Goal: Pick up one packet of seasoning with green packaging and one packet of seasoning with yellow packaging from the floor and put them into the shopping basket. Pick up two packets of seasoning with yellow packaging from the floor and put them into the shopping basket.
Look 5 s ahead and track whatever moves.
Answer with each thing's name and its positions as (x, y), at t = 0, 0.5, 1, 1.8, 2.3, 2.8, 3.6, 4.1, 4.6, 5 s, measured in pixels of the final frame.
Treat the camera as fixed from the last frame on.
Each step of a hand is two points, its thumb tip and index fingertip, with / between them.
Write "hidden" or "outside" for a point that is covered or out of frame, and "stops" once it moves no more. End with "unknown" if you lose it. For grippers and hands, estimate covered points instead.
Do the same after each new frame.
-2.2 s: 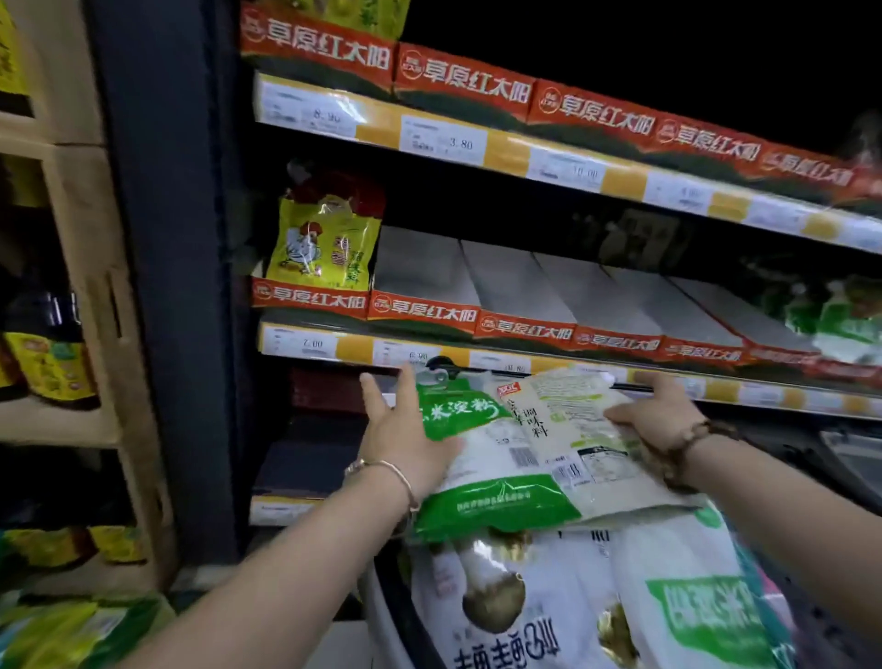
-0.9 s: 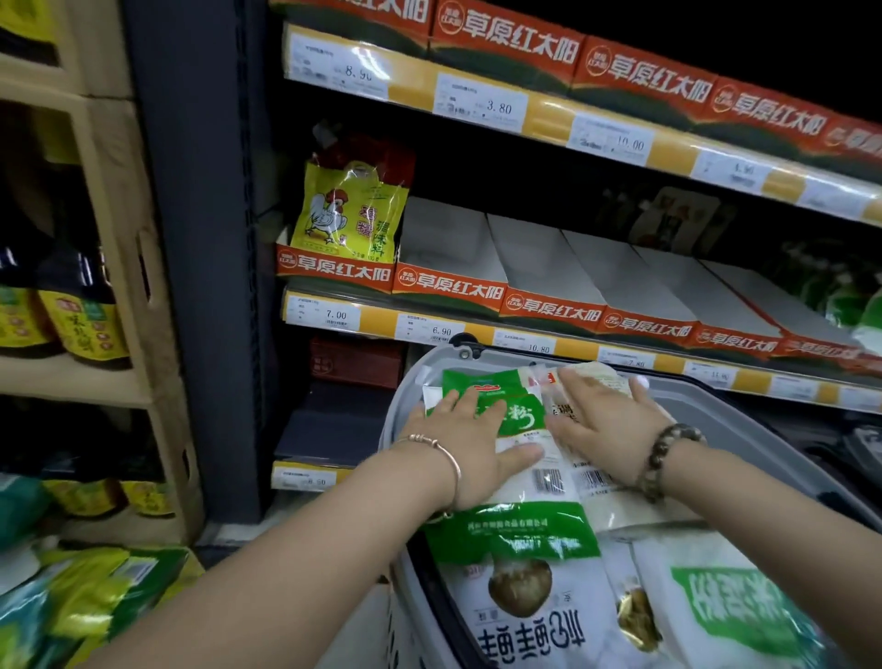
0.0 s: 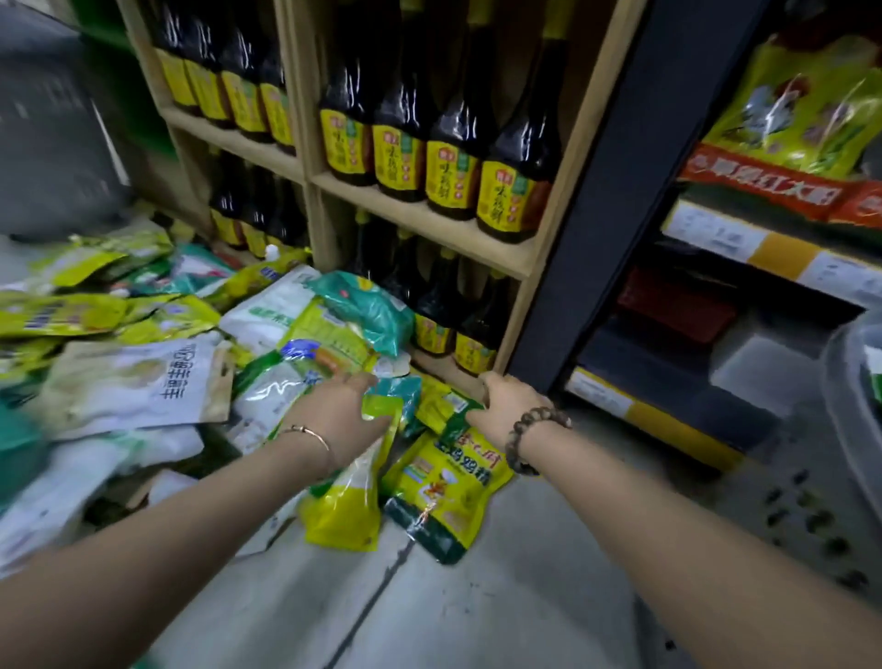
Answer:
green and white corn starch packet: (276, 397) (296, 410) (304, 425) (347, 419) (388, 391) (632, 261) outside outside outside outside
yellow pouch with clear window: (351, 483) (352, 458) (385, 455) (467, 437) (536, 404) outside outside hidden outside outside
left hand: (389, 413)/(374, 372) (333, 447)/(312, 428) (287, 440)/(246, 442) (330, 410)/(332, 411) (373, 353)/(373, 357) (550, 196)/(569, 200) outside outside outside outside
right hand: (466, 408)/(478, 383) (349, 471)/(382, 462) (387, 464)/(409, 460) (480, 436)/(493, 429) (575, 363)/(568, 400) outside outside outside outside outside

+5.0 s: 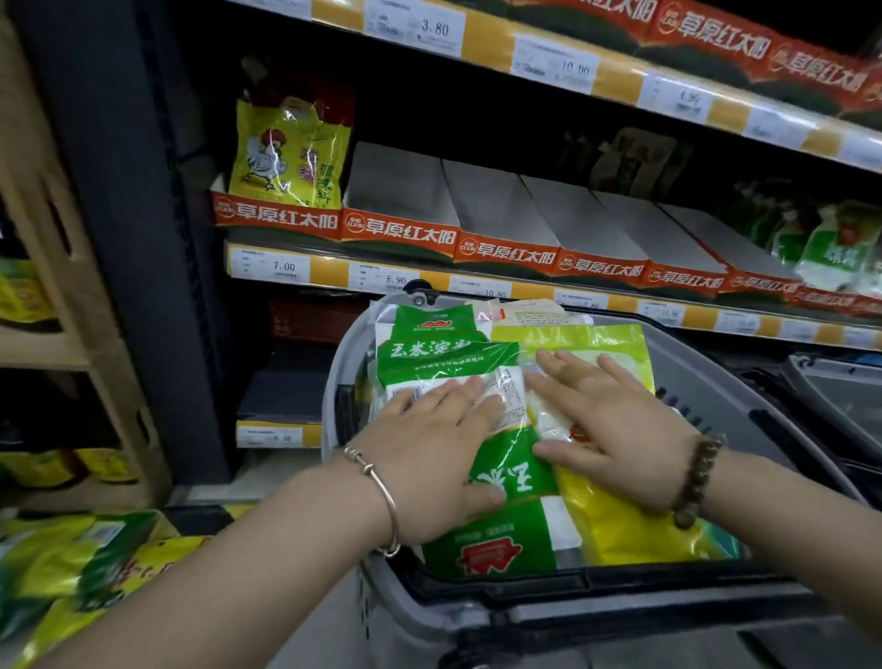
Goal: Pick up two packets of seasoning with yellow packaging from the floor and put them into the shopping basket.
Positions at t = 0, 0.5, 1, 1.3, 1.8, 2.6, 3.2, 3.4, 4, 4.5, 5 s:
green and white corn starch packet: (475, 455) (436, 394) stops
yellow pouch with clear window: (606, 441) (621, 462) stops
yellow chicken essence pouch with cartoon chef: (124, 586) (124, 586) (124, 586) (124, 586) (115, 646) outside outside outside outside outside outside
yellow and green spouted seasoning pouch: (72, 549) (72, 549) (72, 549) (72, 549) (72, 549) (72, 549) (66, 565) (44, 561) (26, 576) (77, 581) (42, 508)
left hand: (507, 484)/(507, 378) (206, 417)/(194, 334) (25, 575)/(3, 523) (37, 642)/(19, 601) outside outside outside outside outside outside outside
right hand: (520, 443)/(512, 356) (233, 435)/(228, 347) (69, 586)/(93, 540) (144, 618)/(177, 604) (145, 592)/(185, 594) (112, 544)/(132, 520) (36, 567)/(101, 536) (88, 561)/(104, 557) (88, 588)/(101, 584) (98, 589)/(110, 568) (99, 453)/(130, 488)

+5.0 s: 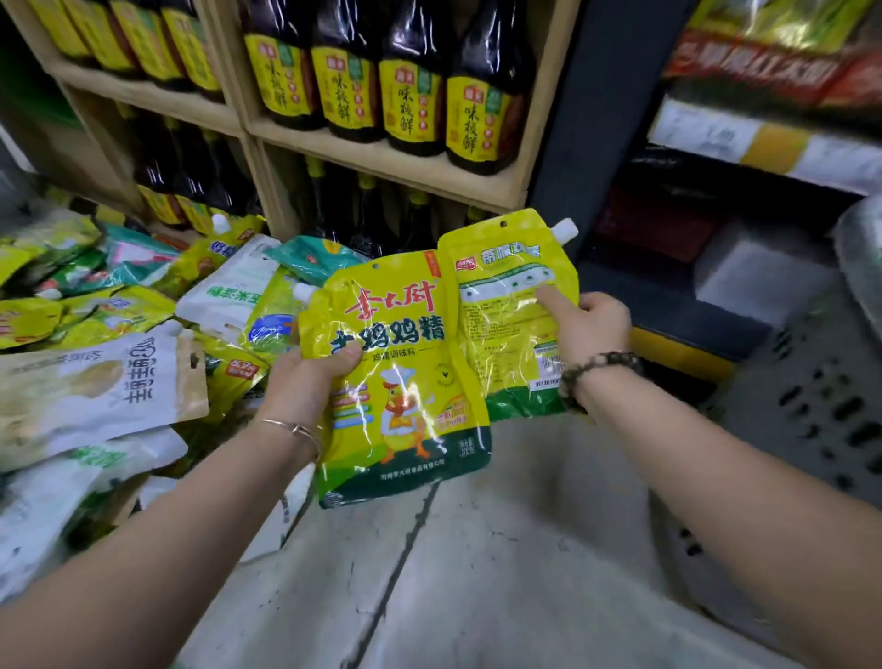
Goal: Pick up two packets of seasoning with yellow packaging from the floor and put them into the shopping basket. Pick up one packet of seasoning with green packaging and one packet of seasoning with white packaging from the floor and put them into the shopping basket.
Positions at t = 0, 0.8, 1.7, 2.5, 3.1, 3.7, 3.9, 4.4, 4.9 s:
yellow chicken essence pouch with cartoon chef: (393, 375) outside outside outside hidden hidden hidden hidden hidden
yellow and green spouted seasoning pouch: (510, 314) outside outside outside hidden hidden hidden hidden hidden
left hand: (364, 343)/(346, 334) outside outside outside outside (57, 550)/(50, 453) outside outside outside
right hand: (536, 286)/(563, 323) outside outside outside outside (214, 474)/(220, 384) (111, 622)/(138, 531) outside outside

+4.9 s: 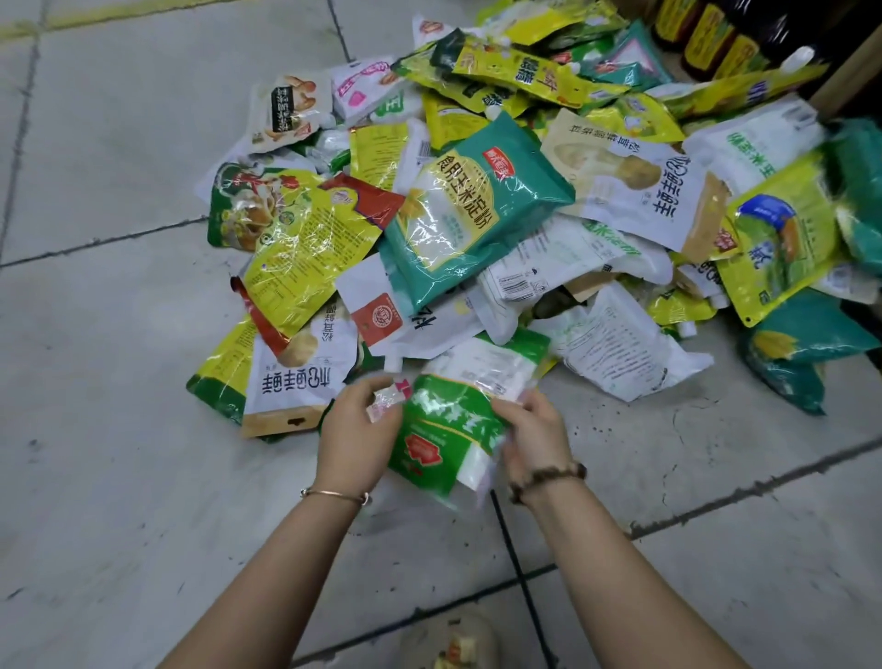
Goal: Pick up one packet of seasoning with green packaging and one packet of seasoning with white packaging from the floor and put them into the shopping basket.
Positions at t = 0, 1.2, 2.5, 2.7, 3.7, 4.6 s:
green and white corn starch packet: (462, 414) (488, 482) hidden hidden hidden hidden
white packet with pink lettering and green edges: (390, 400) (604, 500) hidden hidden hidden hidden
left hand: (399, 403)/(401, 375) (455, 454)/(457, 424) unknown
right hand: (487, 407)/(512, 410) (602, 485)/(612, 477) unknown

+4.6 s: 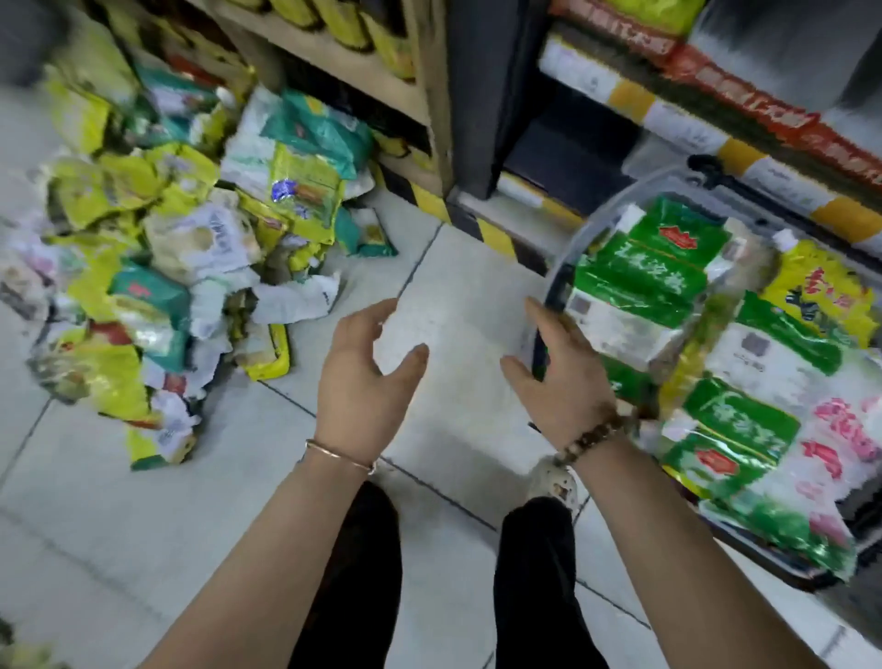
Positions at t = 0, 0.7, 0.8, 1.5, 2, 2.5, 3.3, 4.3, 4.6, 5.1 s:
teal corn starch bag: (152, 314) (152, 314) (152, 314) (159, 296) (182, 309) (195, 331) (120, 304) (404, 411) (480, 421) (609, 316)
white and beige mushroom seasoning pouch: (204, 241) (204, 241) (204, 241) (187, 234) (213, 244) (231, 255) (218, 275) (552, 485) (656, 512) (747, 435)
left hand: (421, 343)/(399, 298) (124, 313)/(104, 296) (122, 296)/(104, 283) (152, 310)/(130, 294) (165, 300)/(141, 294) (160, 314)/(161, 325) (74, 272)/(26, 299) (392, 376)/(384, 390) (477, 388)/(454, 411) (610, 278)/(590, 293)
right hand: (500, 352)/(524, 290) (209, 287)/(231, 255) (202, 270)/(224, 245) (182, 234)/(182, 210) (208, 256)/(212, 204) (222, 248)/(232, 237) (225, 257)/(236, 251) (580, 477)/(587, 481) (692, 504)/(695, 507) (776, 429)/(782, 437)

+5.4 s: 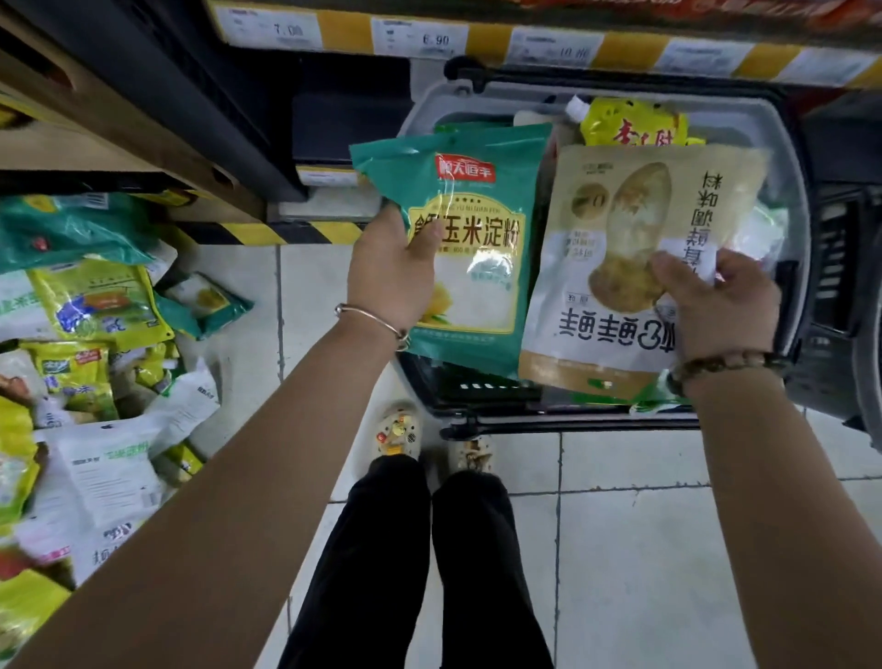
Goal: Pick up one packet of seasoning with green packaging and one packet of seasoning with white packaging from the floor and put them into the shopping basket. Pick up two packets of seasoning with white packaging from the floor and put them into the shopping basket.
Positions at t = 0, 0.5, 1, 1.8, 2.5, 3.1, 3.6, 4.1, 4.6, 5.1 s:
teal corn starch bag: (462, 251) (472, 249) (465, 290) (467, 290) (502, 324) stops
white and beige mushroom seasoning pouch: (634, 269) (623, 236) (615, 271) (604, 260) (464, 353) hidden hidden hidden hidden hidden
white corn starch packet with green lettering: (110, 476) (110, 476) (110, 476) (110, 476) (110, 476) (110, 476) (110, 476) (136, 455) (118, 473) (13, 501)
crumpled white corn starch packet: (182, 407) (182, 407) (182, 407) (182, 407) (182, 407) (182, 407) (182, 407) (181, 404) (148, 405) (145, 388)
left hand: (432, 214)/(421, 192) (500, 219)/(427, 150) (505, 286)/(460, 241) (517, 255)/(481, 204) (113, 466)/(63, 440) outside (95, 497)/(64, 493) (125, 468)/(107, 478) (91, 502)/(90, 500) outside
right hand: (654, 248)/(667, 276) (615, 199)/(666, 152) (564, 260)/(591, 202) (570, 230)/(588, 180) (216, 409)/(196, 333) (41, 476)/(29, 422) (155, 427)/(142, 393) (187, 406)/(173, 384) (157, 398)/(168, 386) (136, 373)/(161, 345)

